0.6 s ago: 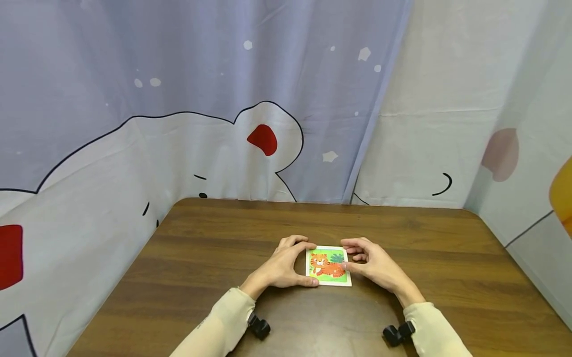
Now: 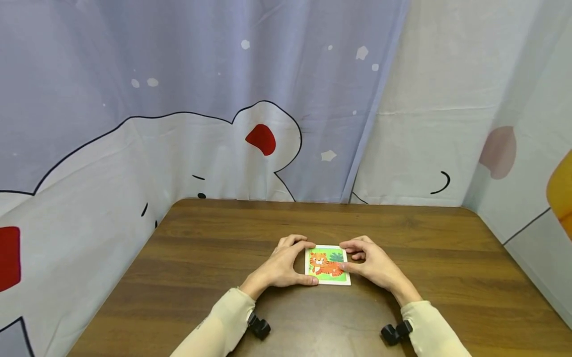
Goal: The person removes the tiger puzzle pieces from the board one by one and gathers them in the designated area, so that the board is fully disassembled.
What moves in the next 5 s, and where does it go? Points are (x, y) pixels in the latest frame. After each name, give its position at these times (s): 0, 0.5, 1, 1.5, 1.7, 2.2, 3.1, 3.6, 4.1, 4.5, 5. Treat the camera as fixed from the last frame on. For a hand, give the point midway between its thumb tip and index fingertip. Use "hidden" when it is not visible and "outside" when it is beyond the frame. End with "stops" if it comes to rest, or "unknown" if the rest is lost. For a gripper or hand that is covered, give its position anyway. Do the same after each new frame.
green and teal leaf corner puzzle piece: (337, 255) (337, 255) (336, 255) (337, 254) (337, 254) (338, 256) (337, 256) (339, 256) (339, 253) (343, 254) (388, 244)
right hand: (336, 254) (335, 254) (334, 254) (332, 255) (332, 255) (333, 257) (335, 255) (336, 253) (337, 252) (340, 251) (382, 242)

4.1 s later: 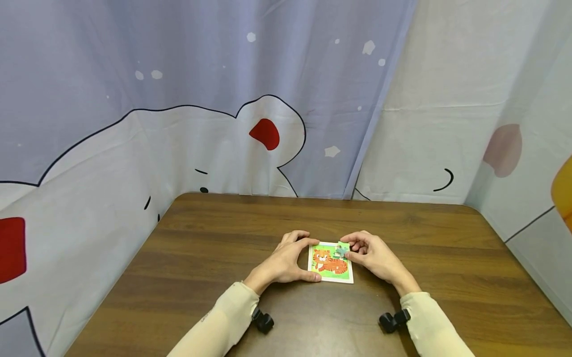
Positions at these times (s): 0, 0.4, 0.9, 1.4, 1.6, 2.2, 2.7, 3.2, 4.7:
green and teal leaf corner puzzle piece: (342, 249) (346, 250) (392, 240) (424, 249) (428, 255) (427, 260) stops
right hand: (339, 248) (342, 247) (385, 239) (417, 245) (422, 251) (421, 255) (421, 256) (424, 252) (408, 222)

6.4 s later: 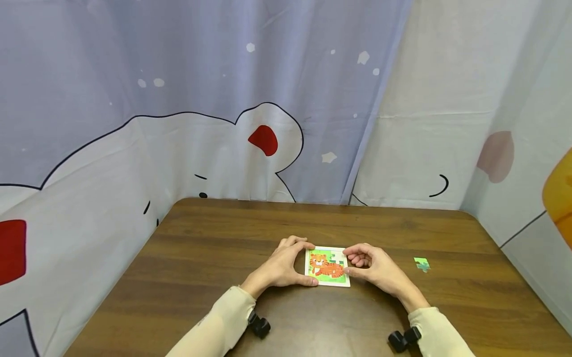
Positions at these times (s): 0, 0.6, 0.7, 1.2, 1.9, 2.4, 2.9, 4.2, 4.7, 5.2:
orange and teal edge puzzle piece: (336, 267) (336, 267) (336, 267) (336, 267) (336, 267) (336, 267) (336, 265) (337, 266) (337, 263) (343, 253)

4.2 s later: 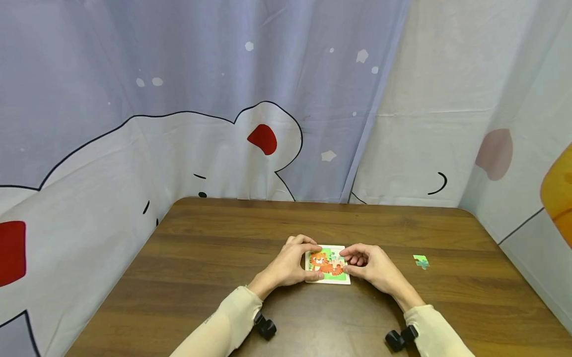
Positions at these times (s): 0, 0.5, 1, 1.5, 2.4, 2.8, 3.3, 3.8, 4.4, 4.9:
orange and teal edge puzzle piece: (337, 265) (337, 261) (343, 252) (365, 231) (421, 240) (430, 264) (426, 279) (427, 284) stops
right hand: (338, 261) (338, 258) (344, 251) (366, 232) (423, 240) (433, 261) (428, 277) (427, 279) (427, 280) (432, 276)

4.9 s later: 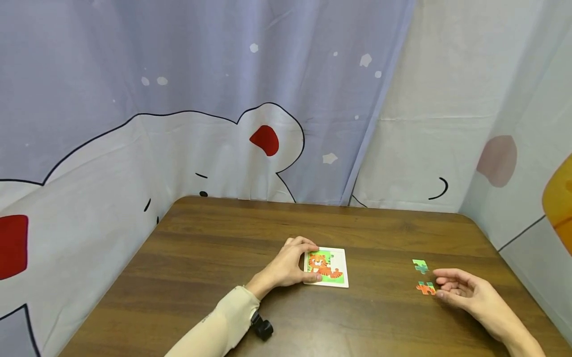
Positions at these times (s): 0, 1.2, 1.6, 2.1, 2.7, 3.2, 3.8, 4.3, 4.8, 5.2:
right hand: (431, 280) (392, 243) (370, 242) (346, 255) (338, 263) (335, 271) stops

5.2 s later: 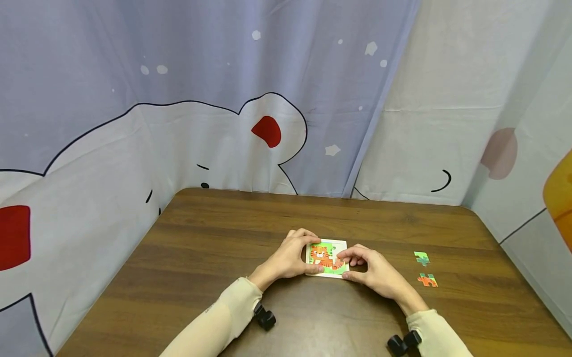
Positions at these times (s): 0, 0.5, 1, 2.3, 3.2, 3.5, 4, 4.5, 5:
orange and green corner puzzle piece: (339, 266) (341, 264) (342, 262) (382, 253) (444, 258) (448, 270) (440, 292) (439, 301) (438, 301)
right hand: (335, 265) (337, 263) (339, 261) (379, 251) (439, 257) (444, 268) (436, 290) (435, 297) (432, 299)

